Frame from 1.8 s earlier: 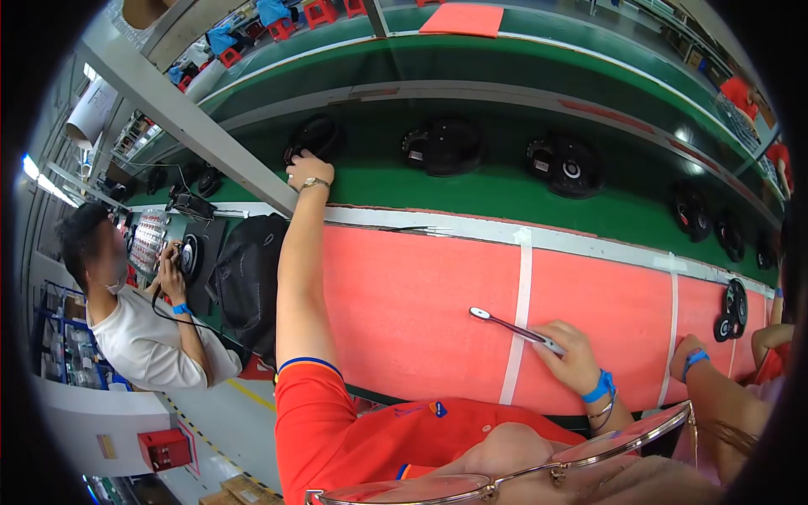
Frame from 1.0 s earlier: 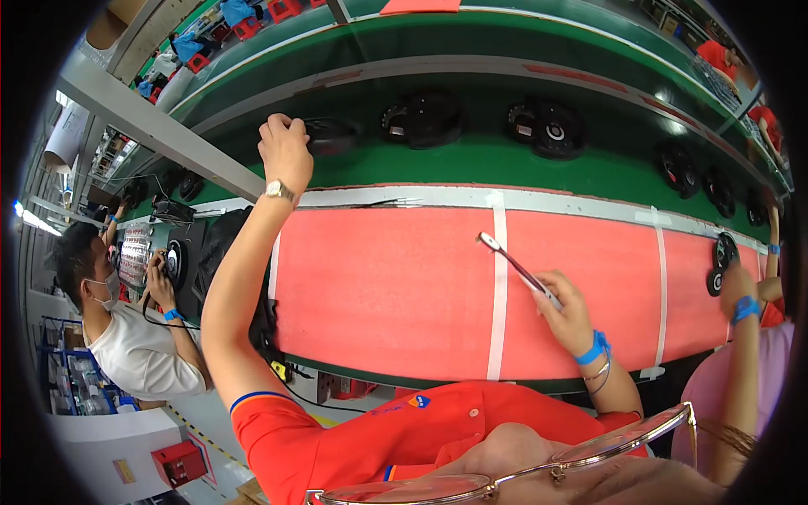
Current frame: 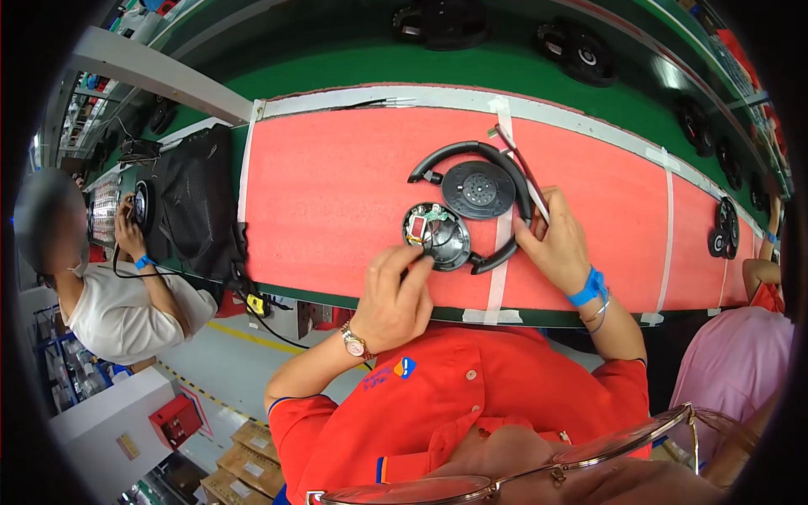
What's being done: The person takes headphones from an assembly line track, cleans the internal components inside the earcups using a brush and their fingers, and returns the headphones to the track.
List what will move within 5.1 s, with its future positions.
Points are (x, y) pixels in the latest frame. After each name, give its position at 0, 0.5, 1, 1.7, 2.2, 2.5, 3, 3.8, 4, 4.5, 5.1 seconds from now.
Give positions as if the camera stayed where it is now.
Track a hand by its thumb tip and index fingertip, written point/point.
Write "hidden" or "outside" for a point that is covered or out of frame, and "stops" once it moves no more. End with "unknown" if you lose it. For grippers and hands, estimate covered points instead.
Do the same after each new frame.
maroon and white toothbrush: (524, 173) (519, 160) (521, 158) (492, 219) (478, 260) (490, 258) (485, 260) (479, 268) (495, 259) (587, 164) (541, 66)
black headphones with open earcup: (467, 206) (468, 212) (468, 215) (470, 210) (469, 211) (471, 212) (472, 211) (472, 211) (473, 211) (476, 212) (456, 106)
left hand: (423, 285)/(429, 258) (430, 281)/(423, 233) (436, 287)/(425, 256) (454, 295)/(472, 270) (457, 306)/(464, 293) (458, 303)/(465, 294) (459, 302)/(466, 293) (459, 302)/(466, 294) (460, 301)/(464, 295) (459, 302)/(463, 297) (399, 197)/(399, 178)
right hand: (519, 222)/(534, 202) (526, 204)/(531, 187) (520, 201)/(530, 186) (534, 244)/(521, 219) (522, 295)/(493, 267) (527, 300)/(497, 272) (527, 298)/(496, 270) (525, 299)/(494, 271) (537, 294)/(510, 264) (556, 207)/(563, 202) (522, 137)/(517, 110)

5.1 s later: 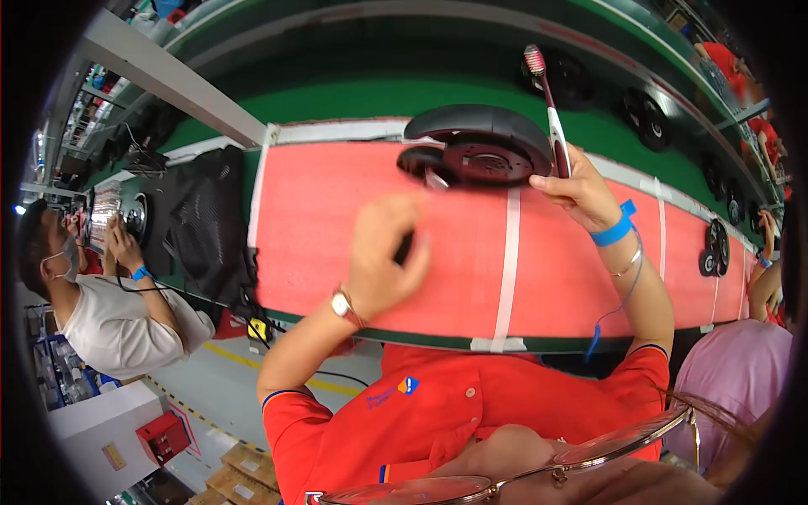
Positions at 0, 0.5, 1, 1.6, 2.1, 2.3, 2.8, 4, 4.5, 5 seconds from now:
maroon and white toothbrush: (550, 111) (476, 42) (460, 43) hidden hidden hidden hidden hidden hidden hidden
black headphones with open earcup: (475, 149) (422, 68) (409, 58) stops
left hand: (420, 233)/(422, 215) (366, 81)/(354, 62) (370, 57)/(355, 50) (446, 160)/(440, 140) (464, 183)/(462, 161) stops
right hand: (531, 178)/(527, 152) (461, 90)/(468, 78) (445, 57)/(445, 67) (709, 415)/(710, 430) (706, 355)/(710, 361) (709, 346)/(711, 348) (713, 314)/(711, 311) (611, 95)/(622, 85) (672, 193)/(679, 166) (713, 263)/(719, 231)

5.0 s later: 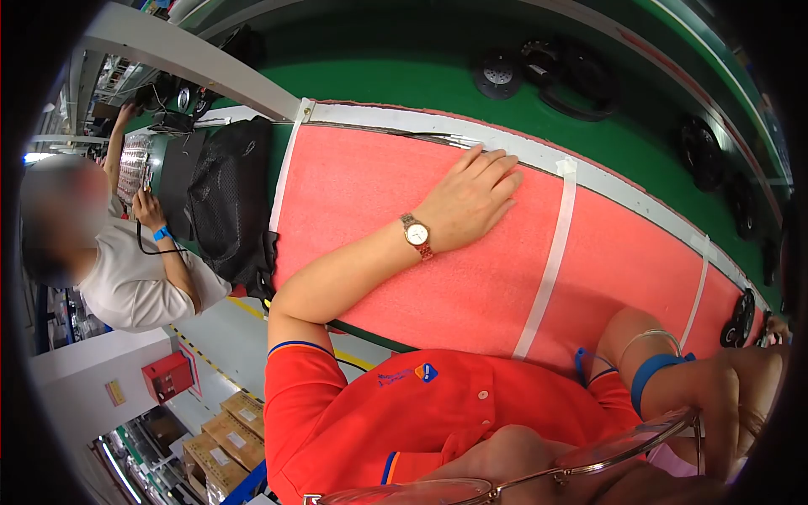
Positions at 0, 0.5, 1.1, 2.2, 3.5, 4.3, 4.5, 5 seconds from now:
maroon and white toothbrush: hidden hidden hidden (581, 171) (578, 148) stops
left hand: (508, 202)/(518, 175) (397, 451)/(374, 453) outside outside outside outside/(636, 495) outside/(623, 498) (570, 492)/outside
right hand: (715, 442)/(740, 405) (729, 445)/(749, 412) (703, 486)/(730, 452) (592, 191)/(584, 161) (598, 186)/(594, 147) stops

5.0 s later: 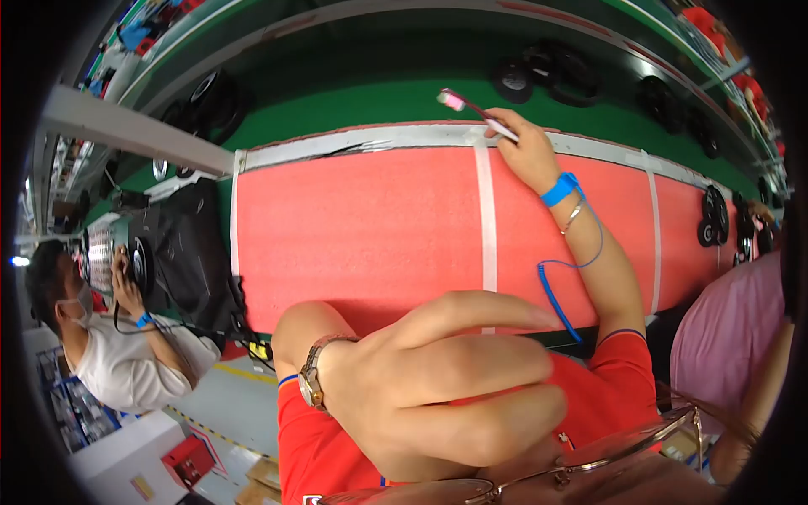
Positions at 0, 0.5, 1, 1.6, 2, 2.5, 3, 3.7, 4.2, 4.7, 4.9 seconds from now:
maroon and white toothbrush: (480, 115) (482, 112) (480, 113) (478, 118) (483, 116) (538, 101) (609, 162) (515, 162) (499, 269) (492, 276) (502, 266)
black headphones with open earcup: (215, 102) (215, 102) (215, 102) (225, 88) (220, 69) (442, 158) (507, 305) (494, 238) (495, 226) stops
left hand: (558, 409)/(562, 422) (505, 403)/(551, 370) (495, 438)/(581, 414) (245, 79)/(235, 77) (235, 79)/(227, 70) (425, 227)/(431, 208) (390, 259)/(436, 228) (462, 322)/(465, 300) (467, 311)/(469, 289) stops
right hand: (505, 137)/(489, 114) (507, 137)/(490, 113) (504, 139)/(489, 114) (500, 140)/(491, 116) (506, 136)/(494, 113) (510, 148)/(492, 126) (575, 234)/(535, 191) (533, 180)/(538, 152) (535, 293)/(513, 268) stops

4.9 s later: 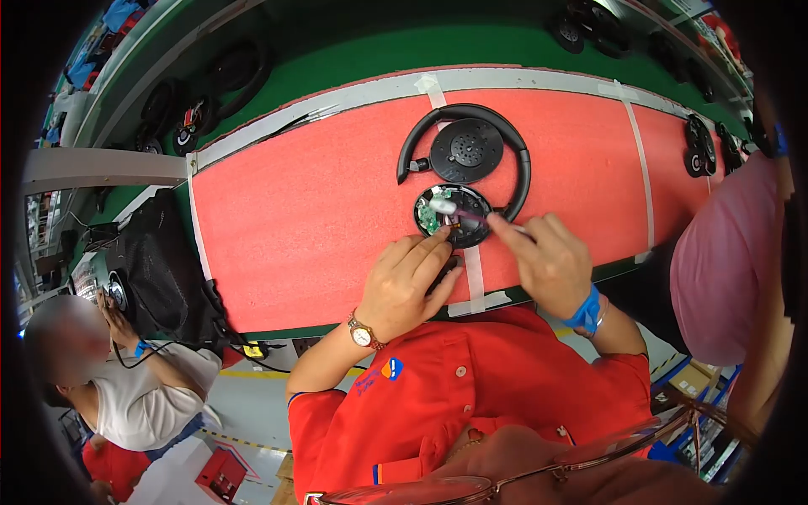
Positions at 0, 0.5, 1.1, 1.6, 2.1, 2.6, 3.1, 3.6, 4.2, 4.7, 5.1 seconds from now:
maroon and white toothbrush: (480, 217) (530, 103) (542, 28) outside outside (263, 73) (469, 192) (441, 205) (429, 216) (461, 213) (443, 226)
black headphones with open earcup: (465, 172) (466, 176) (452, 16) outside outside stops
black headphones with open earcup: (229, 83) (229, 83) (229, 83) (229, 83) (229, 83) (274, 59) (406, 157) (426, 175) stops
left hand: (449, 268)/(448, 247) (451, 271)/(448, 248) (361, 75)/(348, 69) (370, 20)/(343, 17) (271, 48)/(246, 38) (229, 107)/(203, 98) (369, 279)/(387, 269) (435, 296)/(448, 282) (443, 302)/(461, 282) (441, 299)/(458, 281) (438, 295)/(457, 275)
right hand: (526, 243)/(499, 214) (529, 138)/(534, 119) (515, 62)/(508, 42) outside (408, 10)/outside (304, 73)/(296, 61) (483, 177)/(461, 168) (491, 218)/(463, 193) (483, 220)/(446, 207) (528, 226)/(477, 206) (492, 235)/(454, 220)

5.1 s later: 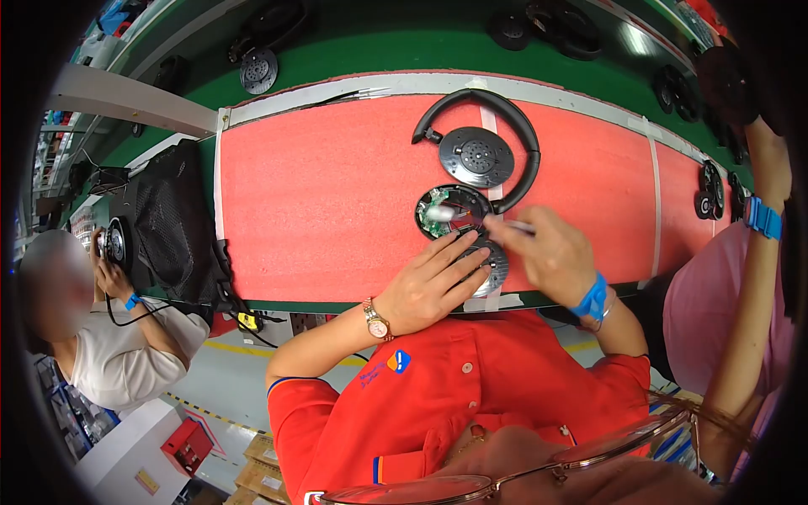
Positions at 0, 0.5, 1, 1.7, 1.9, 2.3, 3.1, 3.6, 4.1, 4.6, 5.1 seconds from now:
maroon and white toothbrush: (480, 220) (484, 215) (534, 146) (499, 14) outside (507, 20) (331, 14) (404, 105) (468, 195) (466, 226) (465, 229)
black headphones with open earcup: (475, 168) (477, 168) (477, 167) (445, 20) outside outside (471, 5) stops
black headphones with open earcup: (270, 30) (270, 30) (270, 30) (270, 30) (270, 30) (270, 30) outside (342, 57) (438, 188) (443, 185) (443, 182)
left hand: (462, 286)/(486, 268) (461, 287)/(486, 268) (463, 286)/(484, 270) (346, 49)/(348, 37) (357, 31)/(358, 20) (408, 7)/outside (320, 54)/(278, 35) (313, 156)/(291, 116) (433, 296)/(452, 277) (441, 299)/(462, 272) (444, 302)/(462, 272)
right hand: (523, 237)/(493, 216) (523, 246)/(494, 221) (542, 172)/(537, 136) (498, 51)/(503, 40) (491, 33)/(501, 24) (488, 8)/(494, 25) (357, 35)/(354, 19) (433, 129)/(425, 104) (509, 218)/(487, 196) (504, 254)/(474, 230) (508, 256)/(479, 227)

